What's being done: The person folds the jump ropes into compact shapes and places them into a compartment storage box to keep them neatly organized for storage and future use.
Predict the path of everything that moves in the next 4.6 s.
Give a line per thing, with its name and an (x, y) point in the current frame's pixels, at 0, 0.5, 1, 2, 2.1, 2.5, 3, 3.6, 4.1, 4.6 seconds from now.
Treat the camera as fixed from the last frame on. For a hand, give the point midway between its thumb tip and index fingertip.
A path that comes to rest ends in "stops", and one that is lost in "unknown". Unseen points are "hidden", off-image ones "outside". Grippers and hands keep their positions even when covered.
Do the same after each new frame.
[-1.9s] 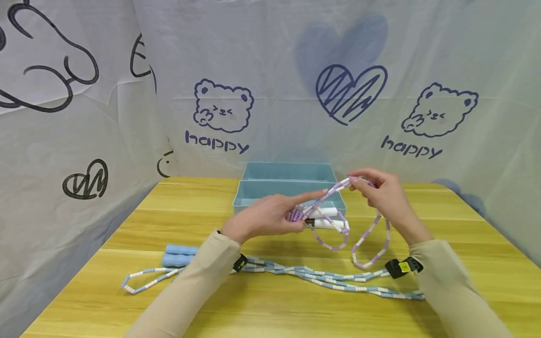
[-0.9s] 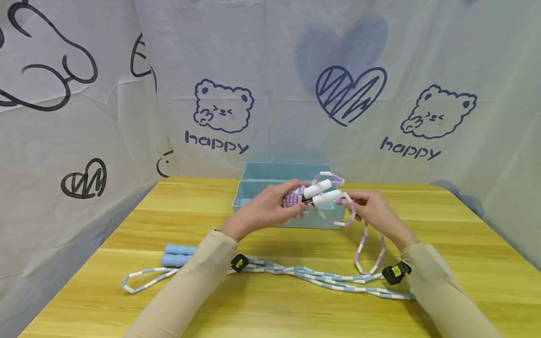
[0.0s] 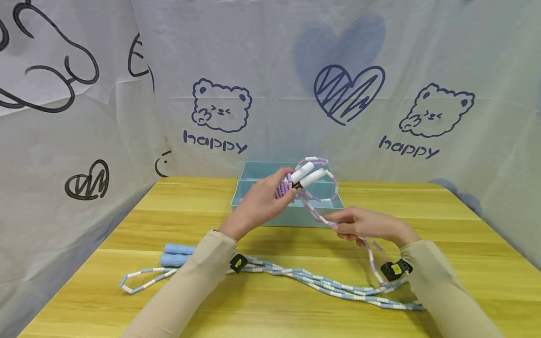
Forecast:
purple and white beaded jump rope: (294, 183) (294, 189) (301, 203) (303, 219) (303, 219) (310, 228) (311, 228) (309, 219) (297, 199) (289, 188)
left hand: (294, 182) (292, 187) (302, 204) (302, 224) (301, 224) (314, 227) (316, 223) (318, 211) (302, 186) (291, 177)
right hand: (321, 222) (316, 220) (313, 204) (311, 200) (313, 199) (332, 189) (332, 195) (330, 207) (324, 206) (317, 212)

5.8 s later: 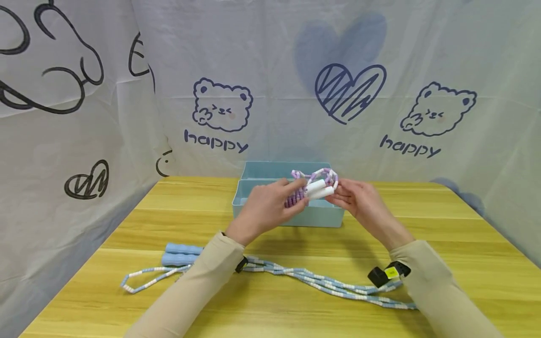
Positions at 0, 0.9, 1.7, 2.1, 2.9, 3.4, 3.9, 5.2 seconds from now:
purple and white beaded jump rope: (303, 192) (309, 203) (314, 217) (307, 203) (287, 190) (283, 181) (278, 174) (275, 161)
left hand: (304, 192) (309, 204) (310, 217) (306, 201) (284, 174) (286, 175) (280, 169) (270, 165)
right hand: (329, 180) (325, 184) (354, 173) (353, 168) (284, 211) (278, 219) (284, 211) unknown

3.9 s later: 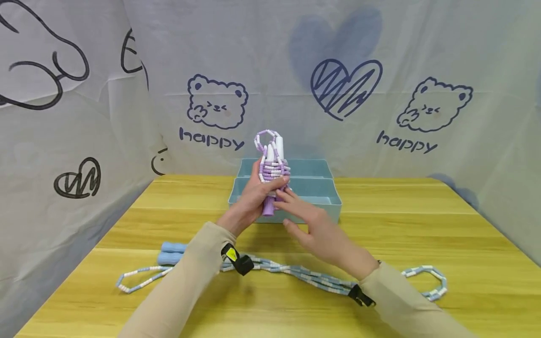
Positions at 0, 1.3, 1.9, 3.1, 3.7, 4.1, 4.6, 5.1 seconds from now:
purple and white beaded jump rope: (273, 172) (270, 158) (292, 158) (295, 172) (294, 173) (280, 173) stops
left hand: (276, 167) (266, 163) (281, 159) (288, 174) (282, 175) (285, 160) (270, 173) (234, 207)

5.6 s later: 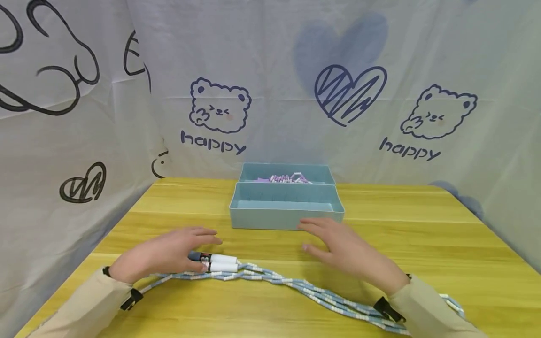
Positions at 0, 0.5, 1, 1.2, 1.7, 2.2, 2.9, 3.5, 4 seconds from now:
blue and white beaded jump rope: (270, 276) (267, 272) (263, 261) (275, 254) (294, 218) (278, 183) (265, 152) (308, 174) (310, 192)
left hand: (217, 250) (215, 258) (235, 258) (257, 255) (271, 225) (249, 196) (247, 180) (297, 194) (298, 214)
right hand: (295, 232) (289, 249) (282, 251) (281, 255) (305, 225) (329, 207) (350, 162) (312, 171) (293, 181)

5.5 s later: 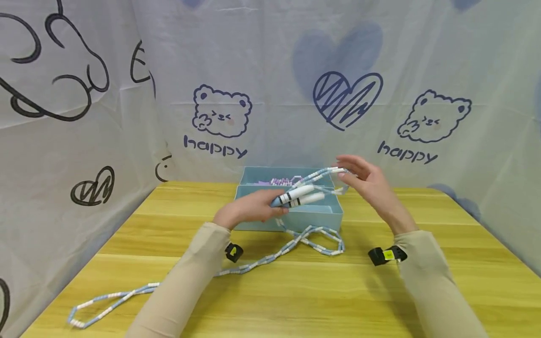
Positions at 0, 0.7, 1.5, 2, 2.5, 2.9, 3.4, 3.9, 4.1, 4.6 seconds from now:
blue and white beaded jump rope: (302, 195) (297, 191) (295, 191) (300, 190) (305, 194) (300, 200) (297, 206) (304, 209) (303, 207) (303, 213)
left hand: (286, 207) (285, 201) (281, 200) (292, 198) (295, 207) (290, 210) (291, 219) (291, 215) (288, 211) (289, 216)
right hand: (332, 168) (282, 247) (355, 211) (294, 221) (285, 241) (290, 228) (289, 218) (306, 197) (317, 192) (331, 184)

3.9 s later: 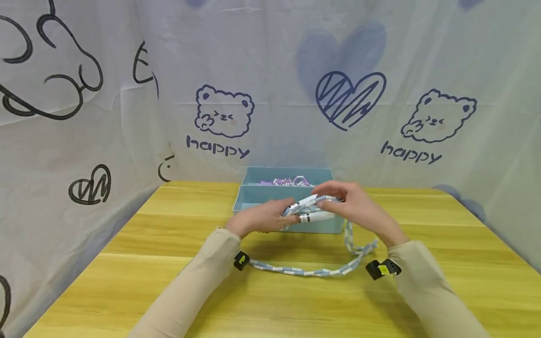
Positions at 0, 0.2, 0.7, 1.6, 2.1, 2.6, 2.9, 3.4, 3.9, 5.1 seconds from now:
blue and white beaded jump rope: (308, 209) (307, 207) (307, 214) (310, 217) (308, 205) (299, 177) (296, 170) (287, 166) (289, 173) (299, 191)
left hand: (295, 215) (291, 211) (293, 217) (301, 211) (296, 208) (289, 188) (289, 175) (282, 167) (283, 178) (293, 199)
right hand: (310, 197) (320, 192) (336, 184) (339, 189) (338, 195) (334, 214) (334, 224) (331, 230) (317, 217) (304, 200)

